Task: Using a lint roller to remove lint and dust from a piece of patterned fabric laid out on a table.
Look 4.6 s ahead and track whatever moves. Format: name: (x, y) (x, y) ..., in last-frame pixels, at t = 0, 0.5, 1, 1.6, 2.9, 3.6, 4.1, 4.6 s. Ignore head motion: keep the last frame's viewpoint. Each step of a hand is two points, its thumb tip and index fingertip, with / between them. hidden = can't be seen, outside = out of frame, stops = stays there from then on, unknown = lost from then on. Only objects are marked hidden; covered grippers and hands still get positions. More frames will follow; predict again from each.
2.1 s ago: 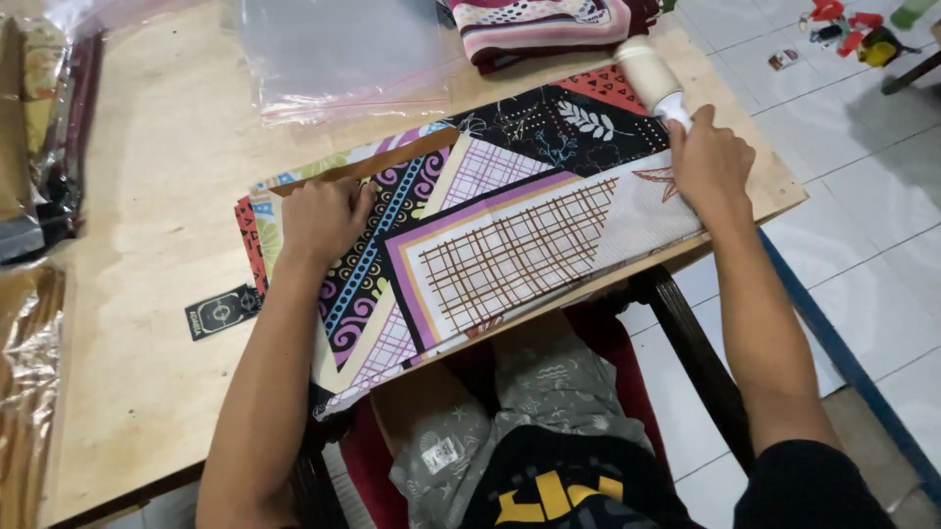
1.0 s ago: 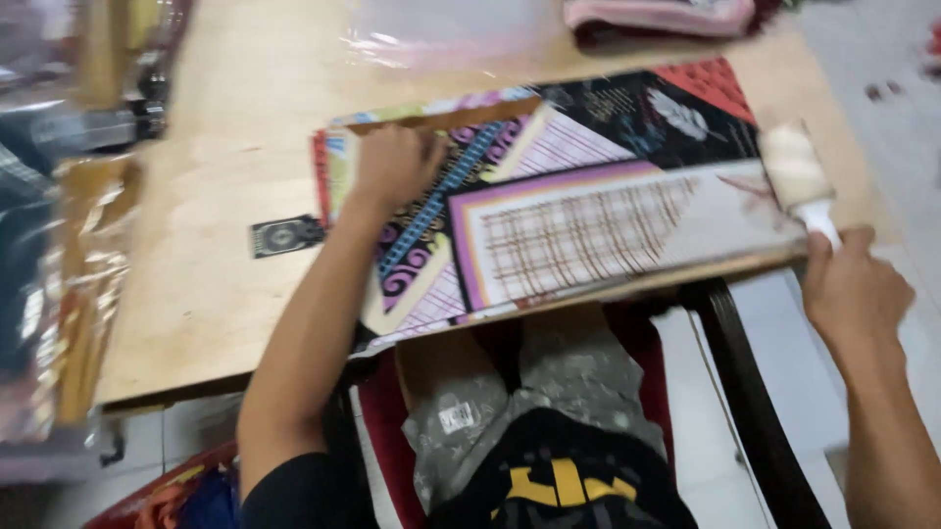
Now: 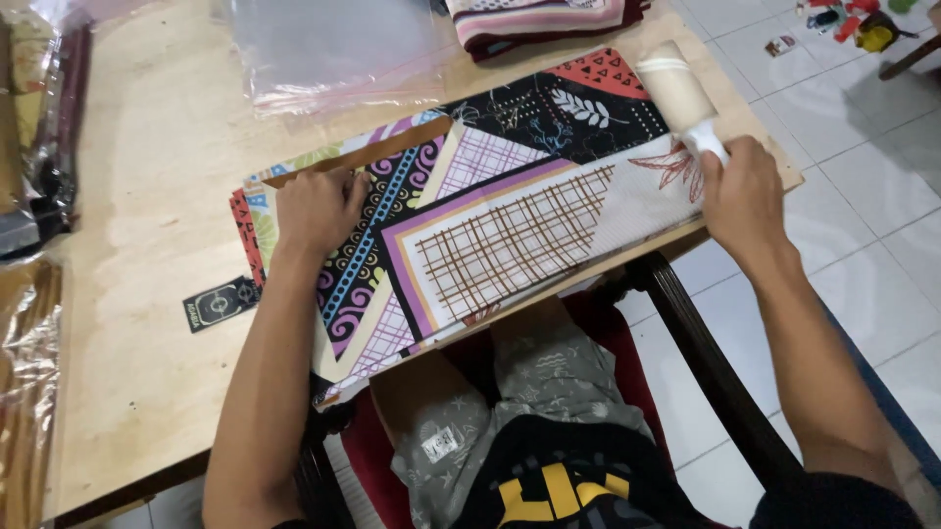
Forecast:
lint roller with white handle: (681, 97) (652, 68) (697, 161) (697, 202) (551, 313) (455, 368) (391, 360) (420, 439)
left hand: (364, 171)/(344, 205) (362, 177)/(343, 197) (361, 171)/(347, 193) (359, 176)/(341, 202) (360, 171)/(344, 198) (359, 171)/(341, 200) (354, 189)/(303, 201) (353, 192)/(305, 200)
right hand: (709, 153)/(725, 154) (672, 123)/(694, 119) (759, 184)/(758, 177) (758, 203)/(742, 181) (597, 268)/(570, 255) (518, 313)/(480, 304) (469, 323)/(430, 311) (473, 367)/(440, 366)

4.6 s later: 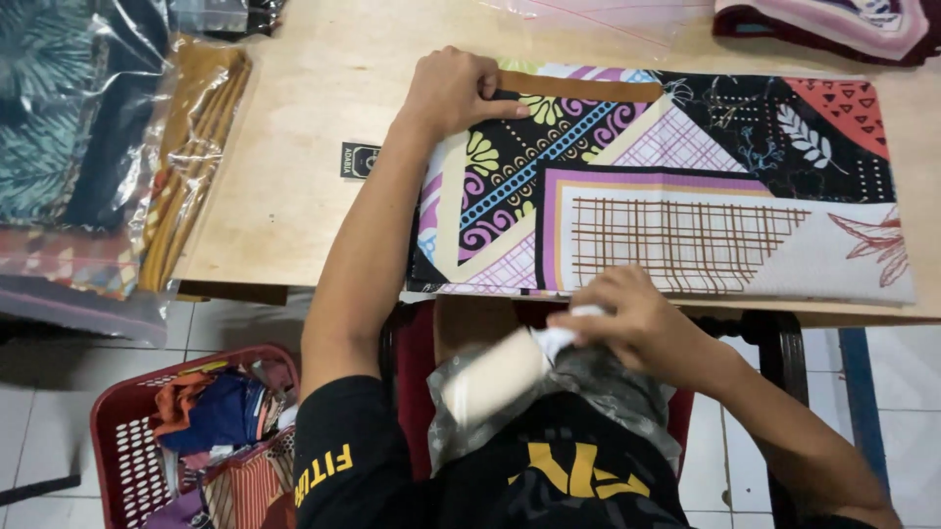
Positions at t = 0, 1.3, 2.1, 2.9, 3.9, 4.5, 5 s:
lint roller with white handle: (504, 370) (893, 234) (927, 269) outside outside outside outside
right hand: (581, 331)/(555, 316) (919, 301)/(931, 324) (940, 344)/outside outside outside/(936, 134) outside/(908, 144) outside/(908, 139)

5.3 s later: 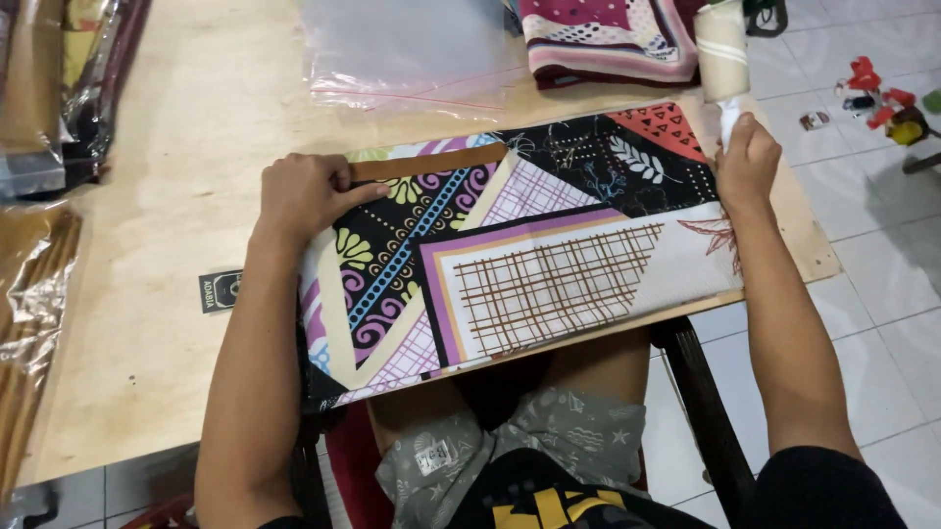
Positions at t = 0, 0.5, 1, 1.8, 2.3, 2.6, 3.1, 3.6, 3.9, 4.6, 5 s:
lint roller with white handle: (723, 62) (708, 74) (655, 133) (652, 136) (650, 136) (670, 107) (664, 124) (693, 108) (695, 162) (769, 216) (812, 249)
left hand: (388, 189)/(339, 196) (387, 187)/(340, 193) (390, 188)/(342, 193) (390, 189)/(339, 194) (389, 188)/(342, 192) (381, 173)/(340, 190) (377, 169)/(338, 189) (374, 165)/(337, 186) (376, 164)/(339, 186) (374, 163)/(340, 185) (355, 163)/(324, 174)
right hand: (750, 114)/(722, 145) (720, 123)/(725, 149) (696, 151)/(707, 140) (689, 152)/(703, 139) (697, 152)/(705, 140) (703, 140)/(719, 130) (707, 151)/(723, 129) (720, 148)/(731, 131) (735, 193)/(753, 177) (787, 284)/(803, 284) (829, 306)/(818, 325)

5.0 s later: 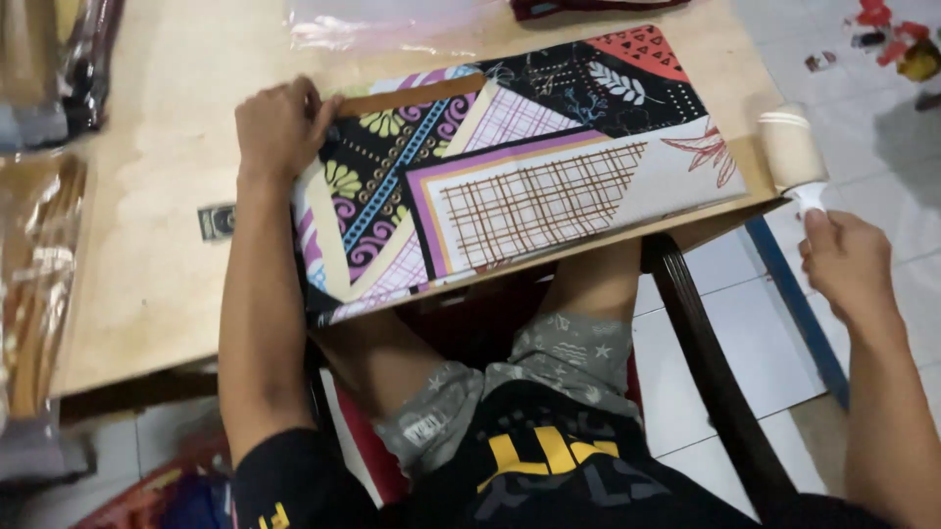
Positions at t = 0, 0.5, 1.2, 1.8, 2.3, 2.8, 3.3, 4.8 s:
lint roller with white handle: (794, 157) (599, 190) (383, 225) (523, 70) (265, 161) (442, 102) (149, 207) (339, 254)
left hand: (337, 94)/(308, 108) (611, 259)/(553, 286) (420, 311)/(424, 325) (522, 155)/(516, 182) (315, 214)/(319, 240) (458, 165)/(452, 195) (239, 247)/(240, 278) (400, 350)/(407, 356)
right hand: (811, 212)/(802, 235) (631, 269)/(620, 236) (607, 140)/(629, 95) (605, 137)/(625, 94) (605, 138)/(621, 97) (608, 137)/(622, 96) (606, 138)/(623, 96) (639, 135)/(649, 101)

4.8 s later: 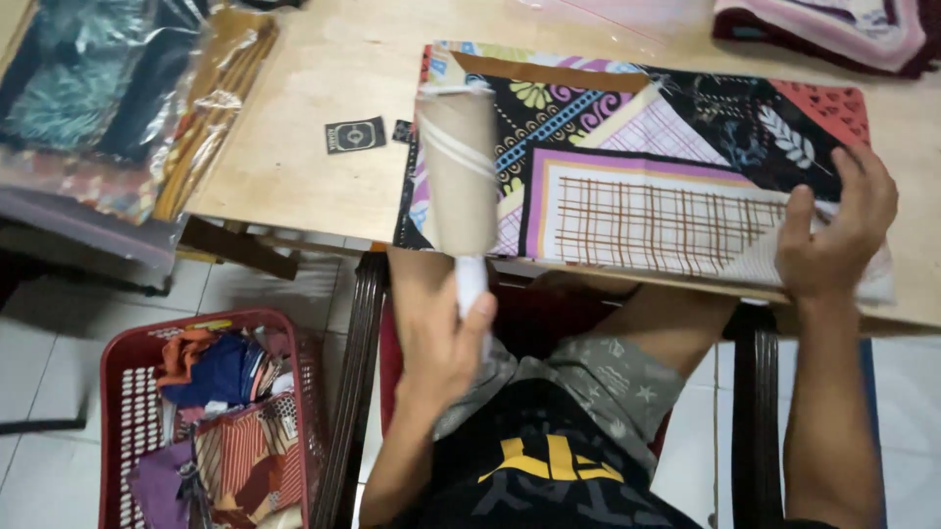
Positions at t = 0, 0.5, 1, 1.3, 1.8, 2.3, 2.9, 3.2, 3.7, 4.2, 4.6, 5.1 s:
lint roller with white handle: (462, 191) (575, 243) (517, 251) (698, 273) (925, 261) (631, 136) (878, 162) (875, 226) (742, 247) (560, 223) (574, 201) (925, 256)
left hand: (480, 298)/(479, 309) (554, 336)/(540, 325) (469, 268)/(470, 246) (469, 262)/(476, 236) (517, 219)/(502, 193) (554, 114)/(526, 63) (533, 100)/(504, 51) (532, 100)/(503, 53) (530, 101)/(502, 54) (501, 87)/(484, 52) (466, 82)/(447, 45) (455, 77)/(442, 37)
right hand: (796, 196)/(823, 166) (560, 320)/(516, 300) (540, 330)/(562, 306) (700, 358)/(721, 351) (902, 351)/(928, 361) (642, 210)/(672, 209) (863, 228)/(890, 249) (857, 284)/(882, 310) (725, 318)/(759, 338) (551, 312)/(563, 268) (594, 299)/(604, 243) (902, 323)/(924, 342)

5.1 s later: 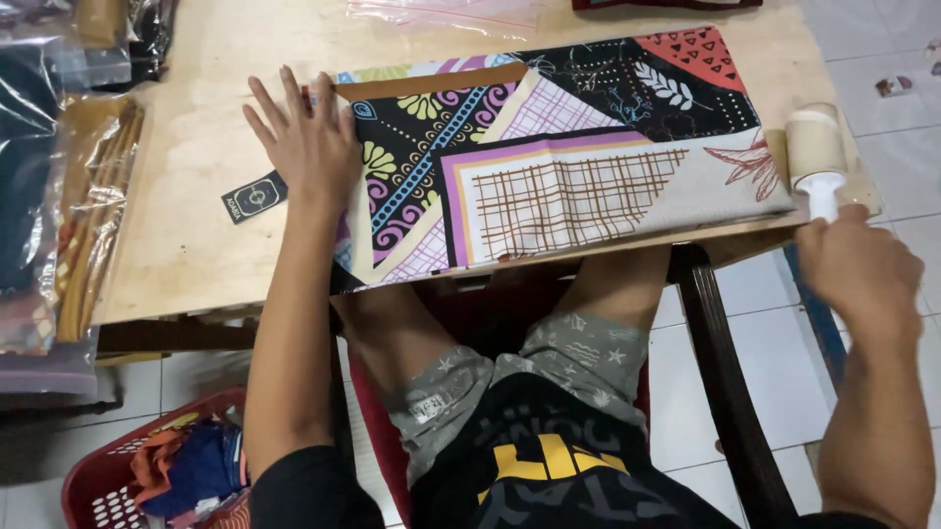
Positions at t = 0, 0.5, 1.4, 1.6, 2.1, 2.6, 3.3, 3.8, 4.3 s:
lint roller with white handle: (816, 157) (573, 105) (270, 93) (495, 96) (227, 142) (413, 163) (383, 239) (170, 153) (202, 169)
left hand: (350, 106)/(326, 69) (601, 126)/(559, 144) (313, 122)/(294, 158) (481, 148)/(447, 150) (284, 178)/(257, 208) (417, 227)/(415, 241) (409, 312)/(376, 324) (203, 193)/(148, 201) (464, 276)/(467, 255)
right hand: (814, 222)/(838, 232) (604, 162)/(606, 164) (651, 58)/(671, 22) (653, 60)/(671, 25) (650, 62)/(669, 27) (651, 59)/(671, 26) (656, 64)/(673, 29) (656, 64)/(676, 25) (641, 104)/(633, 76)

